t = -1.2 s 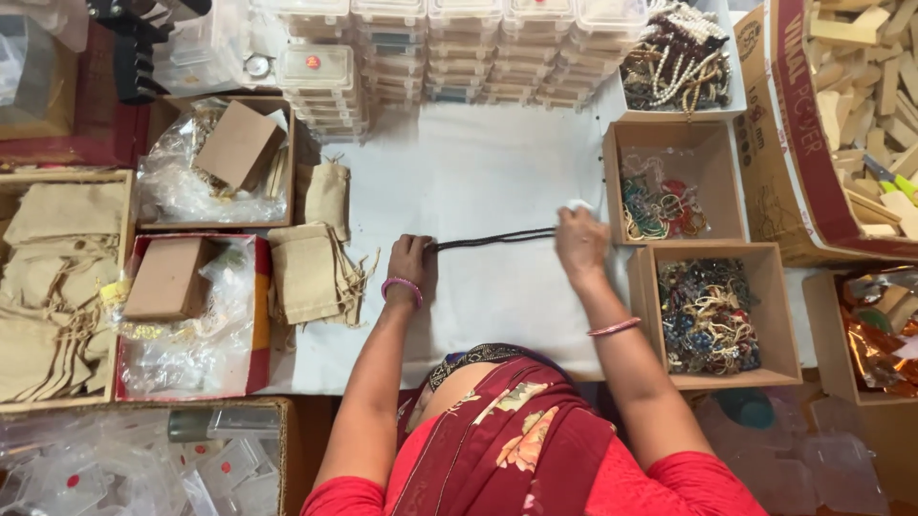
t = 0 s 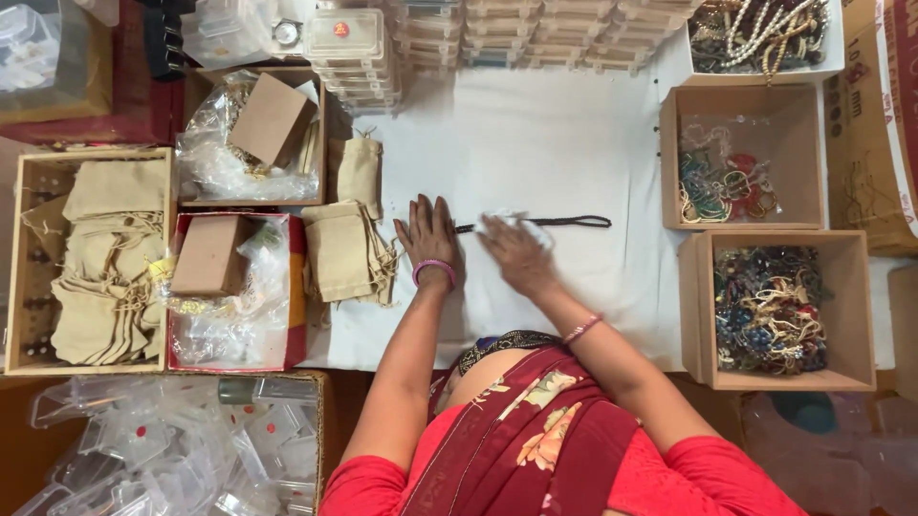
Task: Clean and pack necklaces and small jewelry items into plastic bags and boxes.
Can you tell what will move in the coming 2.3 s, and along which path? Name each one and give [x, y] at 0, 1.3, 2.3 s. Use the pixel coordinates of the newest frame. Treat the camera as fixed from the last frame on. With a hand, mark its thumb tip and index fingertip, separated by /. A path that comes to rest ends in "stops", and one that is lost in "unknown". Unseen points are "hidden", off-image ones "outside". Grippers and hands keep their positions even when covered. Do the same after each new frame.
small white cleaning cloth: [516, 226] [506, 213] [596, 202]
left hand: [448, 222]/[437, 198] [455, 221]/[442, 201] [456, 226]/[447, 221]
right hand: [499, 248]/[475, 235] [494, 235]/[483, 219] [590, 226]/[578, 204]

